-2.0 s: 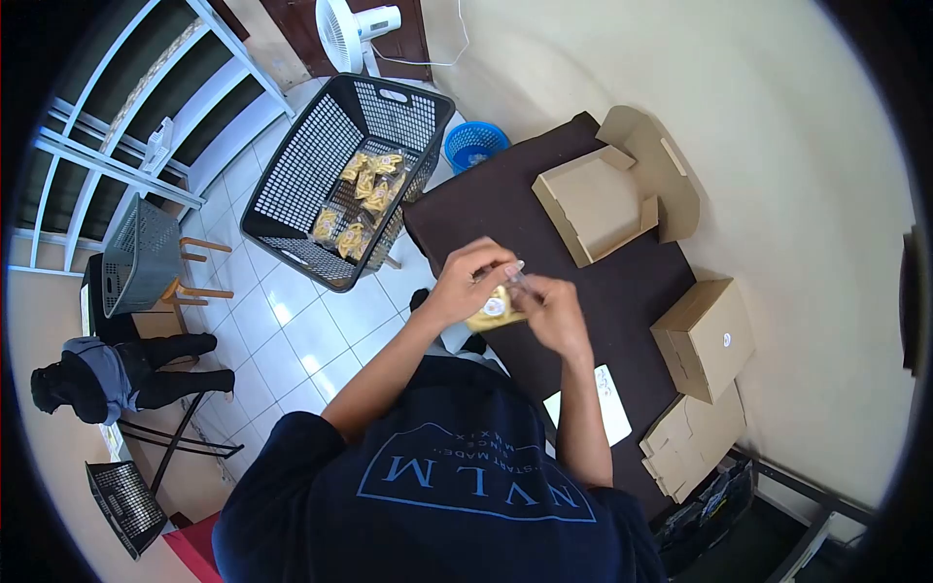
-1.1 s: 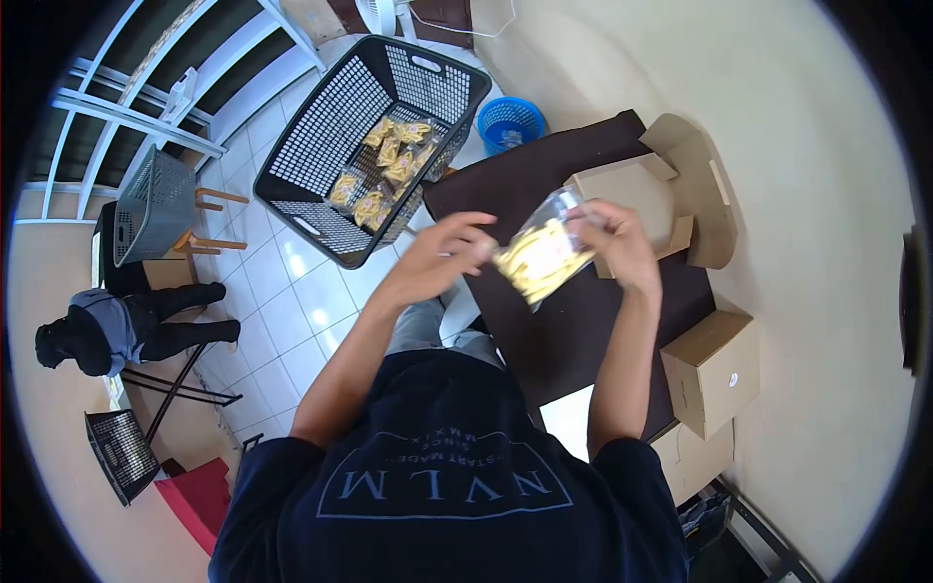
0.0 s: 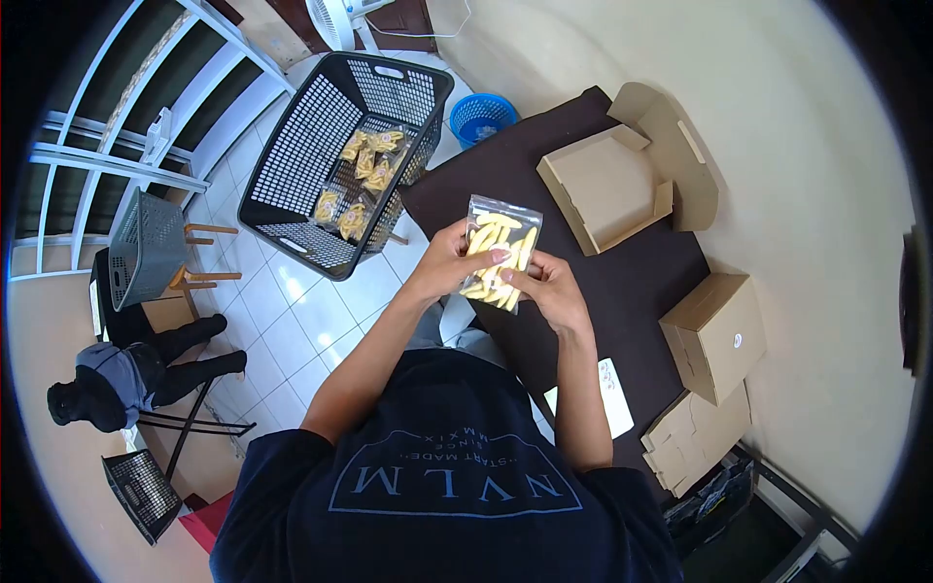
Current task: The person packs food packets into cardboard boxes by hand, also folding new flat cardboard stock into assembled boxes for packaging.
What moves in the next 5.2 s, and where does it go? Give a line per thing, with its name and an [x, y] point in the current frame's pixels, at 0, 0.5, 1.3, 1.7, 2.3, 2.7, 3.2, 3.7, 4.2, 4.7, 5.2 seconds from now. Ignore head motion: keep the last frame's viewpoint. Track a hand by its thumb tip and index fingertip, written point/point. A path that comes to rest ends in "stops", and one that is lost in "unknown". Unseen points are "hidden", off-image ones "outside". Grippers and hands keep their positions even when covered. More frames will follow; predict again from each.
clear packet of yellow snack sticks: [499, 255] [593, 178] [584, 168] stops
clear packet of yellow snack sticks: [327, 204] [327, 204] [327, 204] [327, 204] [343, 198] [338, 158] [395, 182] [482, 248] [491, 278] [490, 286] [515, 243]
left hand: [502, 255]/[500, 233] [390, 223]/[389, 208] [307, 186]/[312, 185] [332, 201]/[327, 199] [340, 201]/[331, 191] [337, 146]/[334, 137] [390, 173]/[395, 162] [469, 198]/[476, 203] [504, 229]/[495, 250] [513, 228]/[500, 250] [494, 179]/[508, 192]
right hand: [504, 271]/[501, 259] [597, 176]/[604, 181] [573, 170]/[581, 175] [586, 187]/[589, 197] [547, 207]/[551, 214] [461, 157]/[467, 157] [389, 174]/[396, 171] [485, 246]/[486, 231] [517, 282]/[515, 275] [524, 269]/[521, 277] [515, 275]/[526, 247]

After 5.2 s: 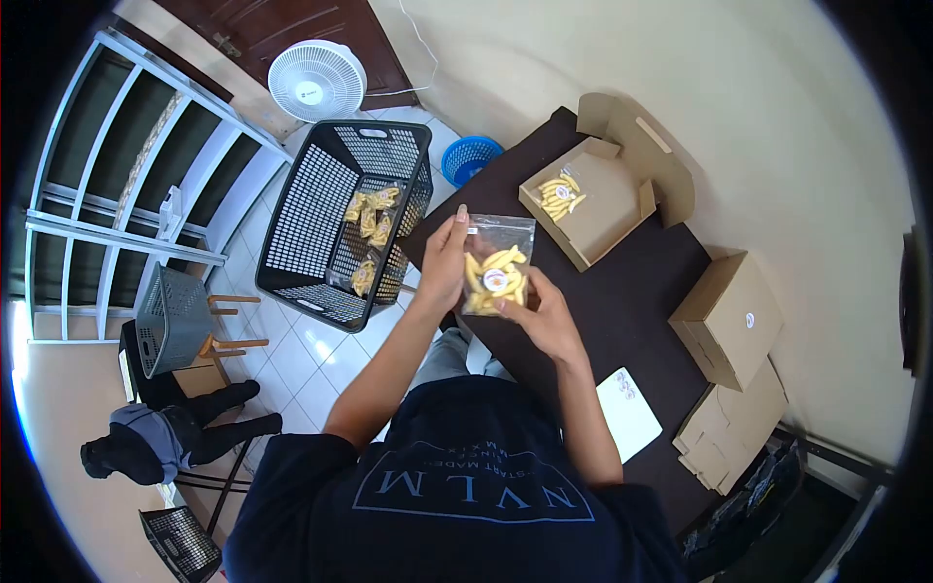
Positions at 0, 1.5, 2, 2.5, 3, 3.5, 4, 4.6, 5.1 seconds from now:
clear packet of yellow snack sticks: [496, 270] [603, 180] [594, 174] [580, 170] hidden hidden hidden [589, 179] [589, 179]
clear packet of yellow snack sticks: [356, 206] [356, 206] [356, 206] [356, 206] [356, 206] [356, 206] [369, 207] [353, 183] [402, 205]
left hand: [463, 215]/[479, 224] [445, 282]/[452, 287] [422, 290]/[427, 293] [394, 274]/[400, 276] [335, 218]/[340, 222] [349, 210]/[352, 221] [360, 221]/[362, 230] [347, 198]/[345, 194] [376, 229]/[374, 210]
right hand: [499, 299]/[507, 271] [600, 172]/[595, 159] [588, 186]/[603, 171] [579, 175]/[593, 163] [590, 177]/[614, 166] [596, 191]/[613, 187] [591, 172]/[611, 174] [486, 151]/[494, 159] [415, 163]/[415, 167]

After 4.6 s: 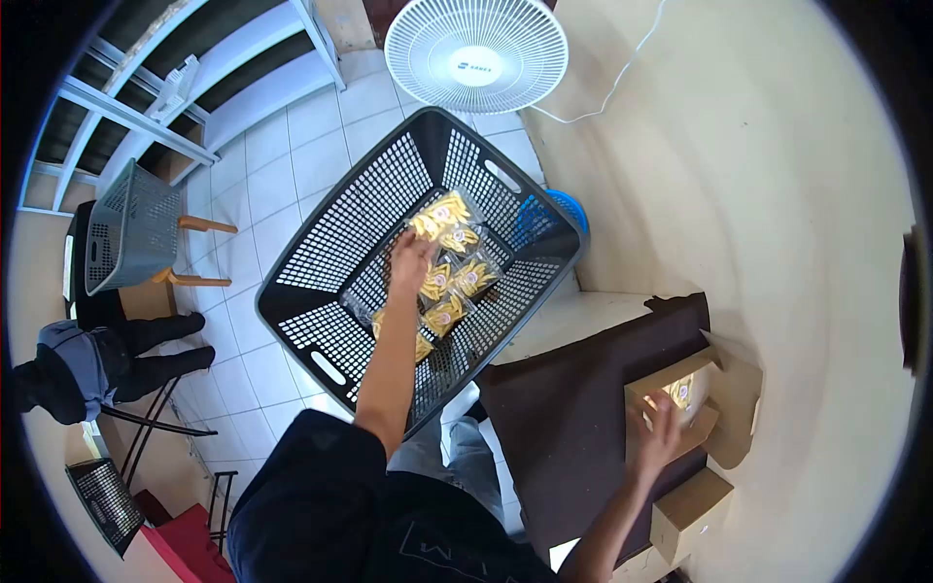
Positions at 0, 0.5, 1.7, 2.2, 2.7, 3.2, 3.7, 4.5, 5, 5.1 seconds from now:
clear packet of yellow snack sticks: [437, 219] [576, 455] [603, 565] [579, 551] [594, 548] [561, 547] [581, 521] [581, 520] [588, 521] [589, 522]
left hand: [424, 241]/[420, 228] [534, 468]/[537, 435] [604, 571]/[615, 552] [583, 562]/[594, 537] [610, 542]/[602, 541] [598, 526]/[585, 529] [601, 503]/[592, 511] [578, 526]/[582, 511] [595, 521]/[593, 508] [596, 522]/[599, 506]
right hand: [666, 402]/[657, 391] [631, 441]/[623, 439] [642, 550]/[633, 549] [614, 529]/[602, 531] [614, 548]/[610, 547] [598, 546]/[595, 545] [597, 548]/[608, 532] [589, 537]/[583, 532] [606, 527]/[593, 521] [609, 524]/[601, 513]

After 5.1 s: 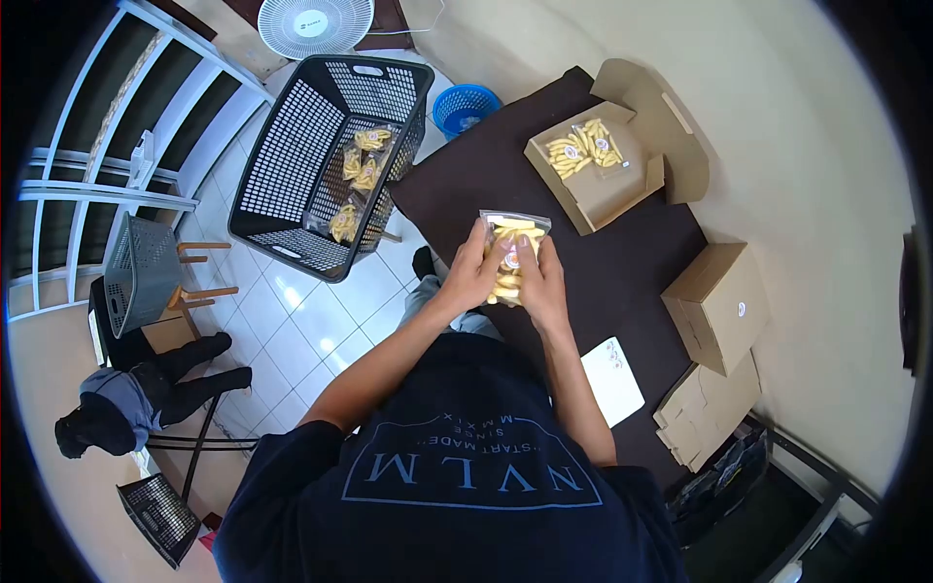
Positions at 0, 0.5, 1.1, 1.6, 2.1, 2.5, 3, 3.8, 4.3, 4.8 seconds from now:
clear packet of yellow snack sticks: [513, 259] [517, 258] [519, 232] [616, 184] stops
clear packet of yellow snack sticks: [351, 163] [351, 163] [351, 163] [351, 163] [351, 163] [351, 163] [351, 163] [351, 163] [359, 163] [359, 115]
left hand: [504, 240]/[504, 225] [508, 238]/[513, 225] [490, 221]/[496, 213] [438, 233]/[441, 230] [430, 271]/[431, 268] [424, 263]/[427, 262] [400, 259]/[403, 255] [346, 164]/[339, 174] [365, 170]/[355, 174] [359, 141]/[355, 126]
right hand: [523, 237]/[521, 241] [527, 240]/[528, 238] [538, 245]/[551, 228] [631, 180]/[632, 170] [631, 169]/[640, 151] [603, 155]/[635, 158] [593, 153]/[628, 159] [585, 189]/[595, 192] [510, 227]/[512, 234] [363, 118]/[386, 99]

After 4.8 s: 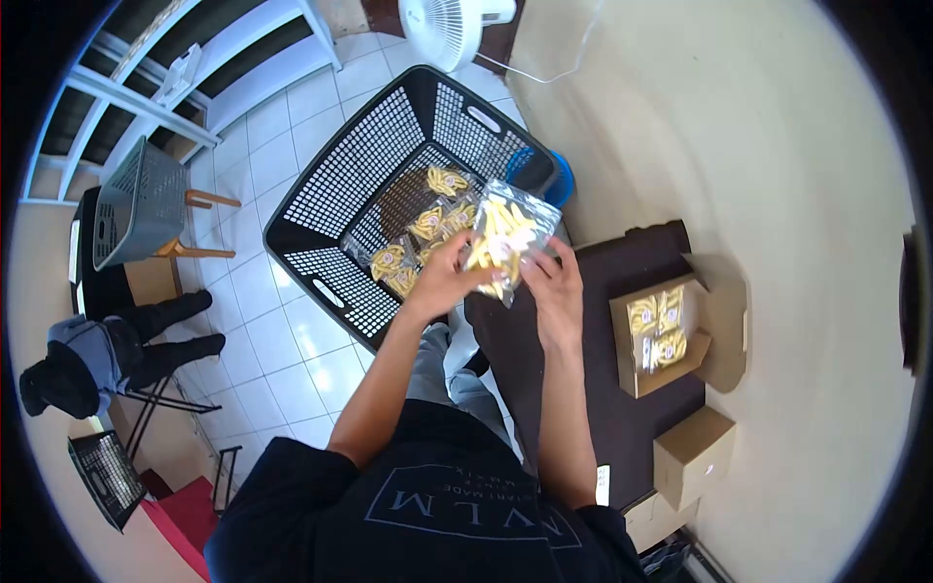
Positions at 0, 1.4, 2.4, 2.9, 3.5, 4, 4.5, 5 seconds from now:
clear packet of yellow snack sticks: [506, 239] [569, 449] [538, 451] [559, 422] [562, 426] [567, 438] [563, 432] [571, 421]
left hand: [497, 274]/[493, 245] [584, 418]/[585, 416] [565, 408]/[553, 418] [568, 401]/[566, 399] [564, 439]/[564, 419] [564, 459]/[574, 430] [566, 430]/[560, 424] [565, 428]/[562, 413]
right hand: [522, 264]/[543, 238] [587, 441]/[584, 427] [569, 458]/[568, 453] [546, 441]/[548, 424] [565, 439]/[561, 433] [569, 446]/[568, 426] [566, 453]/[571, 423] [567, 444]/[576, 415]

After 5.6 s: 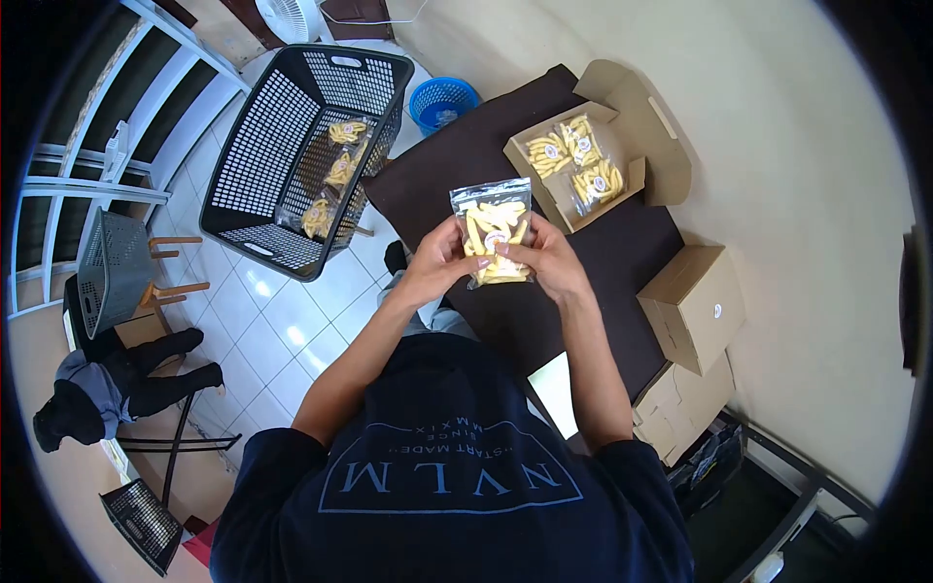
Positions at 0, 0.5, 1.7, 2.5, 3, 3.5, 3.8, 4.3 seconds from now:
clear packet of yellow snack sticks: [494, 233] [551, 186] [573, 194] [562, 182] stops
left hand: [487, 257]/[485, 224] [469, 256]/[463, 228] [379, 259]/[381, 253] [319, 207]/[312, 197] [318, 202]/[316, 197] [322, 213]/[324, 206] stops
right hand: [499, 247]/[501, 228] [559, 194]/[556, 169] [553, 187]/[565, 165] [556, 175]/[583, 158] [523, 233]/[547, 223] [518, 276]/[535, 266] [531, 293]/[543, 285] [524, 305]/[533, 297]

